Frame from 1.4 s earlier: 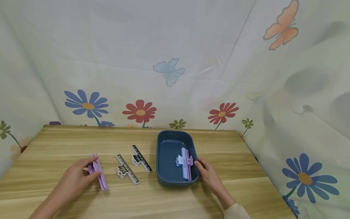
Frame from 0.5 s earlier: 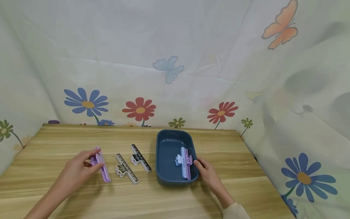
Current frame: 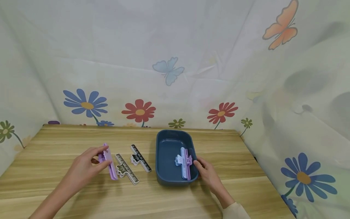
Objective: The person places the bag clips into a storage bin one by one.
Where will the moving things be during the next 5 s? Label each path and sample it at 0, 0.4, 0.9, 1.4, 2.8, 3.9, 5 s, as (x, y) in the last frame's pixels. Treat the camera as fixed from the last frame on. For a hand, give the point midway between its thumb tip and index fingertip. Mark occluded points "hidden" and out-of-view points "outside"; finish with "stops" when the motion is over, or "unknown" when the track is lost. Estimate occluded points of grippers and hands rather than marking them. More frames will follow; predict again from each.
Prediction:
light purple bag clip: (109, 161) (118, 158) (132, 156) (147, 154) (171, 153) (174, 160) (171, 164)
left hand: (109, 153) (118, 150) (131, 147) (145, 145) (170, 146) (176, 151) (175, 148)

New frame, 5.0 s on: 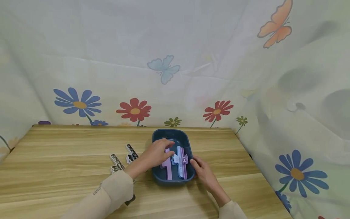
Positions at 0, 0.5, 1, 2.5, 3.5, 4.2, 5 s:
left hand: (171, 147) (163, 144) (156, 142) (122, 145) (114, 160) (116, 167) (117, 168)

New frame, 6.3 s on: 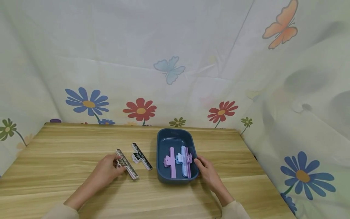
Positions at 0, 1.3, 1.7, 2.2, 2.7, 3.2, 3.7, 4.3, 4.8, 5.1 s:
white piano-key patterned clip: (126, 164) (114, 148) (113, 143) (117, 139) (128, 139) (141, 139) (153, 141) (163, 145) (167, 151) (166, 154)
left hand: (121, 162) (114, 143) (113, 138) (117, 133) (126, 133) (142, 134) (153, 136) (164, 140) (168, 145) (167, 148)

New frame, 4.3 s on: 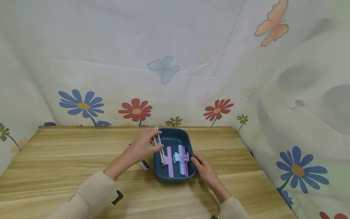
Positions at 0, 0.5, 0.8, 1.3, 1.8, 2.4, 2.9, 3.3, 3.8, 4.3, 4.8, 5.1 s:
white piano-key patterned clip: (160, 145) (164, 150) (163, 154) (161, 161) stops
black and white bag clip: (144, 163) (144, 163) (144, 163) (144, 163) (144, 163) (144, 163) (144, 163) (144, 163) (133, 157) stops
left hand: (160, 139) (165, 144) (163, 148) (161, 149) (150, 146) (138, 146) (132, 149) (132, 152) (132, 155) stops

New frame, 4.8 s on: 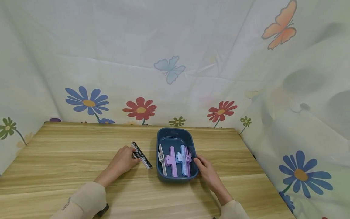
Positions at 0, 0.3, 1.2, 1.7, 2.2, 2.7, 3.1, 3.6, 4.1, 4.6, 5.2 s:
black and white bag clip: (141, 156) (141, 156) (134, 154) (130, 150) (129, 148) (136, 146) (143, 147) (149, 148) (155, 148) (160, 148) (168, 150)
left hand: (135, 155) (136, 156) (133, 150) (130, 145) (130, 143) (136, 142) (143, 142) (148, 142) (153, 142) (160, 142) (167, 144)

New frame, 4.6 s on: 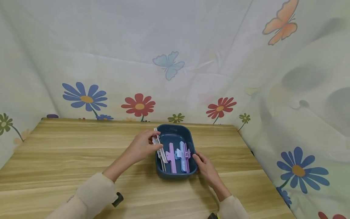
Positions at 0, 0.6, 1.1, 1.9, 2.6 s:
black and white bag clip: (160, 145) (167, 147) (170, 149) (166, 151) (164, 155)
left hand: (159, 139) (167, 141) (170, 143) (167, 145) (165, 144)

